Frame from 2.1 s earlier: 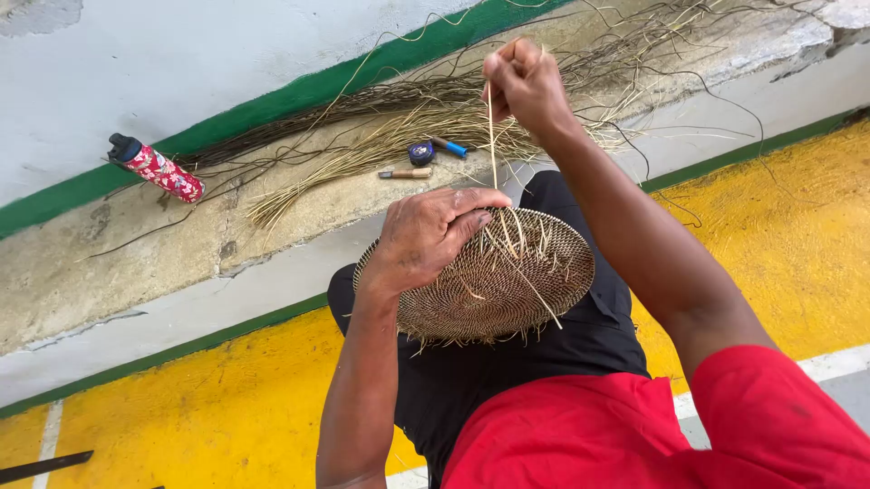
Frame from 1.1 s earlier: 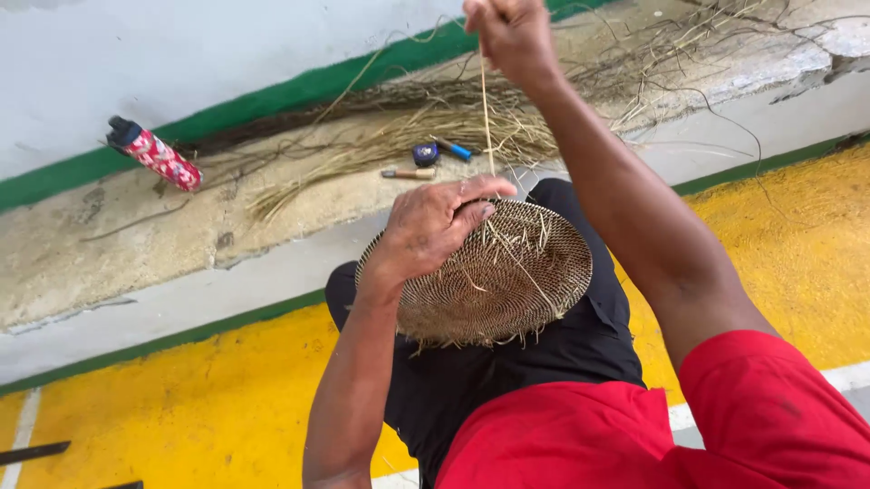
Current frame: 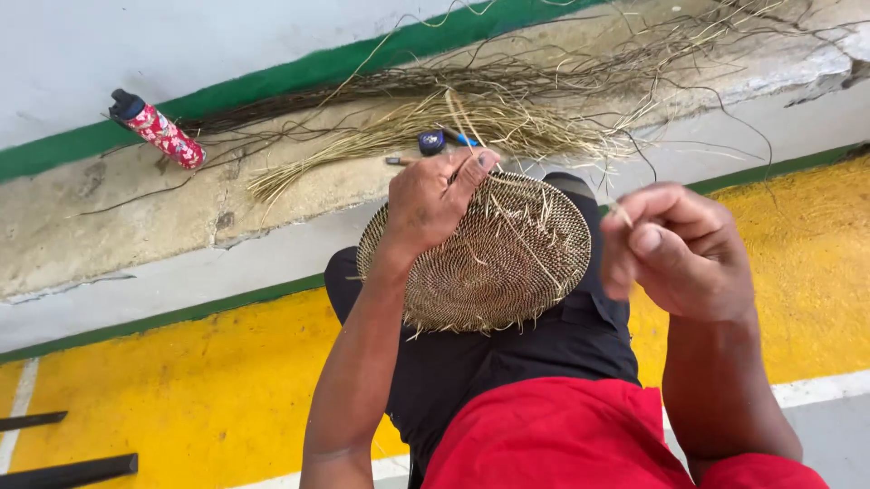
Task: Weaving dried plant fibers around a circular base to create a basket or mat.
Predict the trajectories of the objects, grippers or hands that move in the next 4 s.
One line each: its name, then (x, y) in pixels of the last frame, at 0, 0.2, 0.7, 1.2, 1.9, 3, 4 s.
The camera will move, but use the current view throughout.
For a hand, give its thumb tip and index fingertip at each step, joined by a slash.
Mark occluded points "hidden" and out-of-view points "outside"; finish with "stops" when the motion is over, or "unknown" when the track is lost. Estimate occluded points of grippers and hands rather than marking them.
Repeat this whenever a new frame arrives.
long pale weaving strand: (459, 115) (488, 110) (478, 54) (595, 159) (514, 210) (595, 7) (478, 55)
left hand: (489, 158)/(490, 154) (498, 183)/(491, 183) (497, 203)/(510, 172) (494, 201)/(514, 180) (496, 201)/(511, 179) (504, 201)/(528, 184) (495, 195)/(505, 175)
right hand: (633, 234)/(609, 229) (568, 209)/(571, 204) (537, 187)/(542, 180) (529, 180)/(521, 170) (511, 136)/(488, 166) (489, 41)/(488, 63) (567, 169)/(599, 132)

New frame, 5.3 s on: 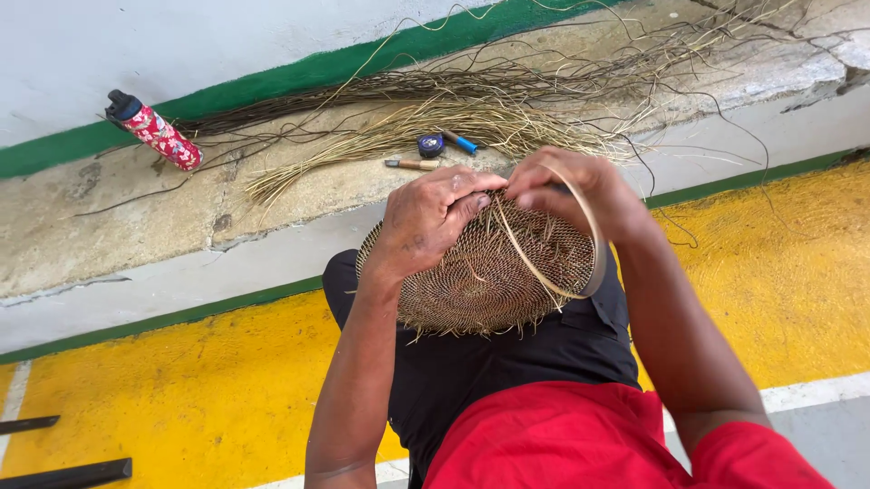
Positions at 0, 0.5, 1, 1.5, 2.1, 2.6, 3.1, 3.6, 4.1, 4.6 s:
round woven fiber basket: (476, 264) (490, 260) (492, 262) (489, 261) (505, 258) (496, 256) (482, 255) (487, 259) (481, 262) (467, 266)
long pale weaving strand: (578, 295) (482, 152) (521, 240) (498, 206) (481, 84) outside (534, 27) (475, 70) (537, 17) (563, 32)
left hand: (490, 202)/(503, 181) (495, 205)/(508, 183) (499, 199)/(509, 180) (494, 202)/(503, 180) (501, 197)/(513, 179) (478, 176)/(477, 164) (473, 182)/(490, 164) (484, 197)/(501, 170) (482, 199)/(497, 170) (479, 204)/(498, 174)
right hand: (519, 192)/(513, 179) (495, 146)/(486, 153) (493, 149)/(486, 163) (498, 153)/(481, 167) (478, 76)/(503, 103) (574, 4)/(555, 41) (723, 149)/(768, 123) (523, 188)/(528, 177) (502, 195)/(509, 183) (498, 199)/(508, 189)

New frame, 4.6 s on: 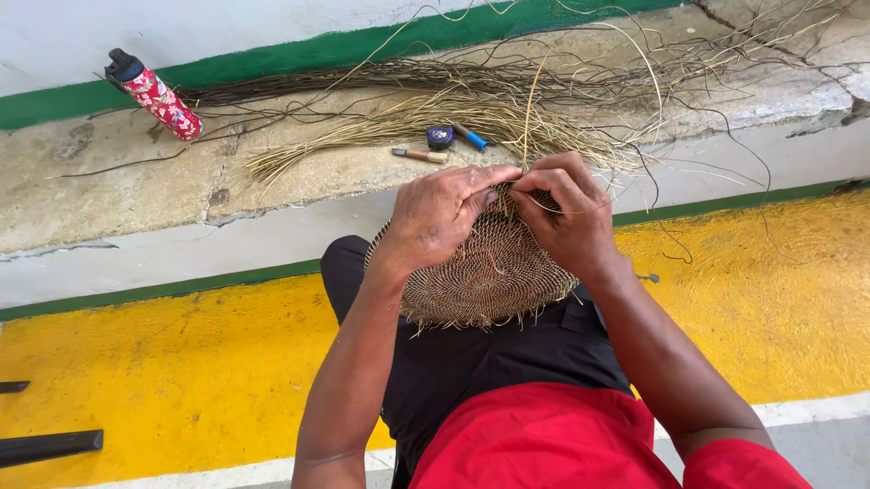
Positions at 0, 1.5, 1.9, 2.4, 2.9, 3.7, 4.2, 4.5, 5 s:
round woven fiber basket: (478, 257) (505, 251) (509, 251) (526, 252) (517, 255) (482, 252) (480, 265) (486, 258) (478, 255)
long pale weaving strand: (598, 27) (531, 271) (524, 101) (498, 75) (493, 81) (572, 158) (555, 133) (639, 239) (585, 191)
left hand: (496, 196)/(518, 166) (501, 204)/(528, 187) (499, 201)/(521, 183) (509, 206)/(526, 190) (500, 194)/(514, 165) (540, 207)/(520, 196) (543, 217)/(522, 191) (547, 213)/(525, 183) (543, 186)/(547, 160)
right hand: (514, 193)/(525, 183) (510, 132)/(528, 154) (525, 120)/(512, 156) (506, 89)/(533, 121) (521, 112)/(522, 150) (571, 241)/(559, 230) (588, 207)/(559, 212) (568, 168)/(563, 174) outside

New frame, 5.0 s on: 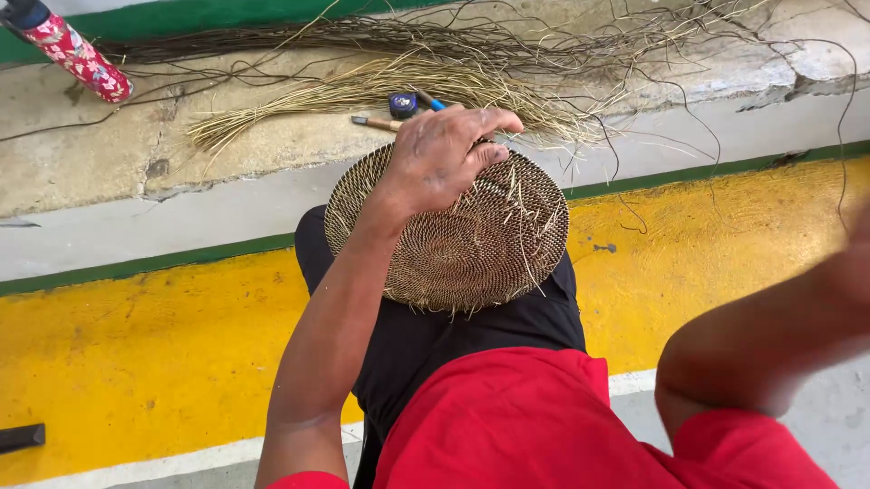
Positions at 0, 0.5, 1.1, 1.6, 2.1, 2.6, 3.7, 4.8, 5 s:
round woven fiber basket: (447, 227) (450, 234) (451, 231) (456, 237) (458, 241) (458, 237) (452, 243) (476, 239) (481, 238)
long pale weaving strand: (555, 158) (496, 100) (511, 89) (521, 55) (554, 109) (563, 298) (534, 243) (513, 43) (498, 127)
left hand: (512, 153)/(517, 127) (507, 173)/(502, 156) (494, 177)/(487, 166) (502, 199)/(485, 175) (492, 200)/(519, 163) (481, 201)/(524, 176) (487, 200)/(519, 185) (490, 200)/(522, 190) (494, 201)/(523, 194)
right hand: (851, 172)/(844, 158) (584, 184)/(613, 142) (548, 183)/(567, 172) (527, 194)/(539, 185) (510, 204)/(523, 192) (518, 182)/(506, 176) (539, 207)/(525, 193) (524, 110)/(528, 138) (523, 17)/(531, 60)

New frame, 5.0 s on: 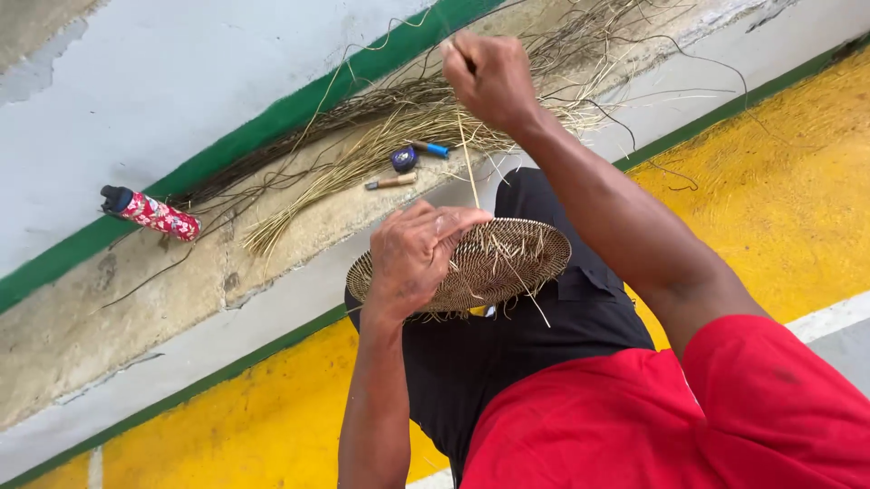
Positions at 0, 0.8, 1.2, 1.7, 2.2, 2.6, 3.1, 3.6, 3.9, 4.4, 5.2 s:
round woven fiber basket: (461, 266) (449, 265) (444, 265) (443, 269) (450, 272) (450, 267) (450, 270) (459, 268) (456, 261) (447, 263) (451, 266)
long pale weaving strand: (465, 149) (455, 122) (448, 102) (541, 107) (560, 339) (501, 277) (480, 244) (463, 190) (449, 148) (523, 66) (486, 58)
left hand: (464, 228)/(488, 214) (466, 222)/(468, 203) (463, 222)/(467, 201) (460, 223)/(468, 196) (461, 234)/(479, 218) (456, 228)/(471, 216) (456, 227)/(471, 215) (461, 228)/(477, 216) (462, 231)/(479, 218) (448, 220)/(457, 203) (458, 224)/(464, 203)

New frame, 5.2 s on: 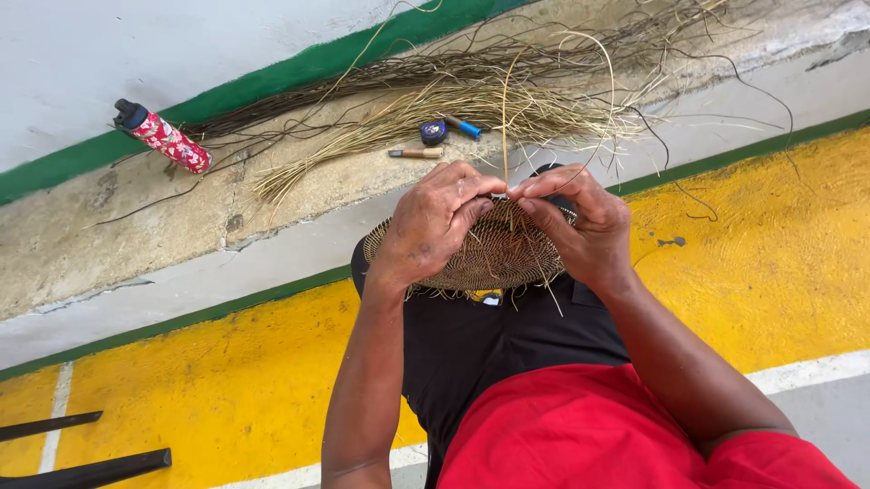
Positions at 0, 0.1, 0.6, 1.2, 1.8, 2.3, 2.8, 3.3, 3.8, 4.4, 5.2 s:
long pale weaving strand: (557, 34) (556, 32) (616, 145) (540, 312) (518, 284) (500, 108) (486, 111) (481, 157) (531, 138) (534, 142) (538, 146)
left hand: (491, 204)/(502, 184) (491, 204)/(502, 184) (487, 207)/(501, 185) (481, 218)/(512, 202) (484, 215)/(505, 203) (480, 212)/(502, 199) (490, 219)/(509, 202) (482, 204)/(490, 173) (496, 180)/(492, 176) (502, 179)/(529, 170) (503, 192)/(526, 178)
right hand: (523, 202)/(529, 193) (521, 203)/(529, 193) (504, 218)/(507, 205) (515, 190)/(504, 187) (496, 172)/(493, 179) (501, 120)/(493, 144) (479, 55)/(499, 87) (516, 220)/(504, 201) (557, 205)/(545, 194) (810, 51)/(821, 56) (535, 202)/(543, 199)

